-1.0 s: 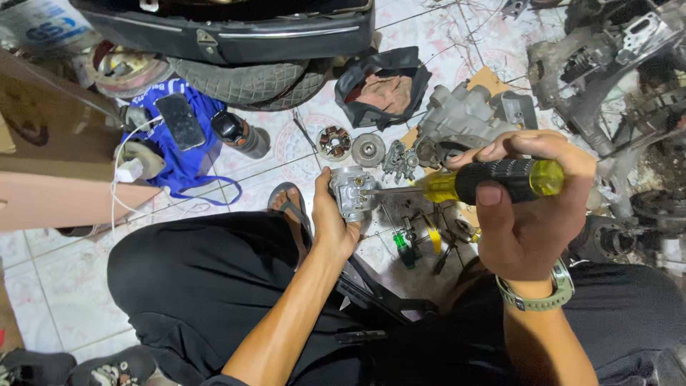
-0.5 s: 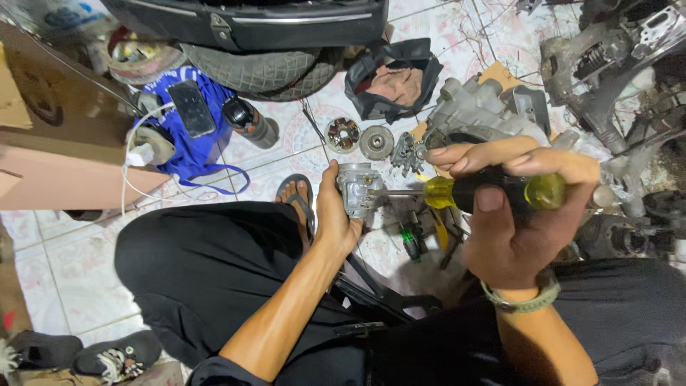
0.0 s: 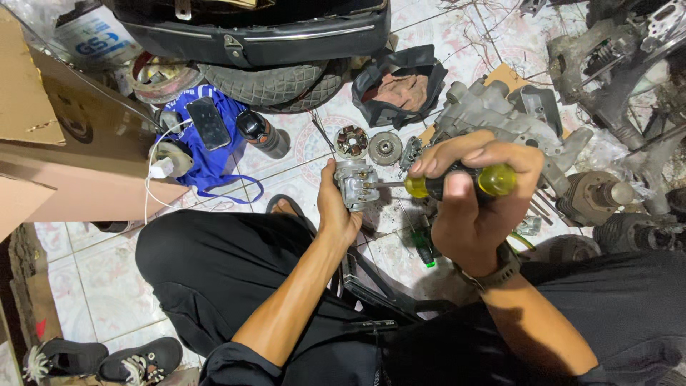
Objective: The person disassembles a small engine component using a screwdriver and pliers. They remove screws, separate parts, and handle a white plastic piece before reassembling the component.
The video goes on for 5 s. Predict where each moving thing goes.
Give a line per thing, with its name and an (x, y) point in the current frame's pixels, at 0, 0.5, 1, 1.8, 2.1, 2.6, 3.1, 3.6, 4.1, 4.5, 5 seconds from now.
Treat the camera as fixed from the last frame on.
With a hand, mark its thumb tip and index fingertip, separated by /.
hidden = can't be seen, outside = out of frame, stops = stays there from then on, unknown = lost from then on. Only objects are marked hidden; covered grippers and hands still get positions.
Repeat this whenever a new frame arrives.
silver metal carburetor body: (356, 184) (350, 181) (354, 115) (366, 116) (362, 103) (358, 95) (359, 95) (359, 97) (360, 102) (358, 107) (354, 108)
yellow and black screwdriver: (434, 186) (434, 168) (502, 75) (503, 93) (503, 87) (496, 95) (495, 91) (491, 88) (477, 109) (445, 97) (433, 104)
left hand: (333, 160)/(354, 160) (324, 160)/(347, 161) (331, 83)/(347, 91) (343, 82)/(358, 90) (336, 69)/(348, 83) (329, 61)/(343, 74) (332, 60)/(348, 70) (332, 65)/(344, 77) (333, 77)/(342, 93) (334, 85)/(344, 90) (330, 87)/(338, 92)
right hand: (461, 172)/(476, 163) (462, 148)/(473, 132) (559, 36)/outside (543, 97)/(582, 53) (535, 106)/(581, 56) (525, 125)/(574, 71) (525, 124)/(576, 67) (516, 116)/(563, 61) (482, 142)/(526, 86) (448, 112)/(472, 86) (433, 121)/(457, 95)

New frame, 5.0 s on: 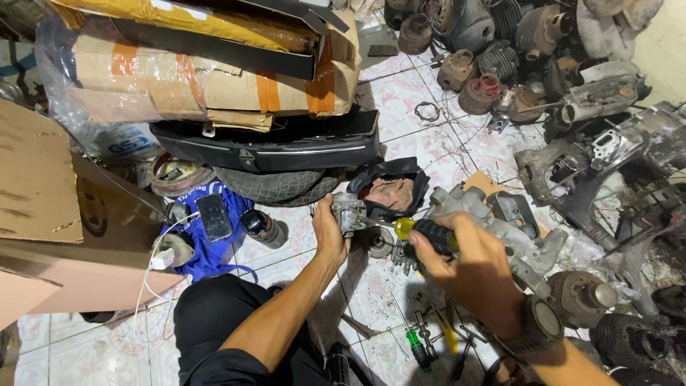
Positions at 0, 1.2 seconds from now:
right hand: (415, 244)/(434, 223) (405, 255)/(436, 233)

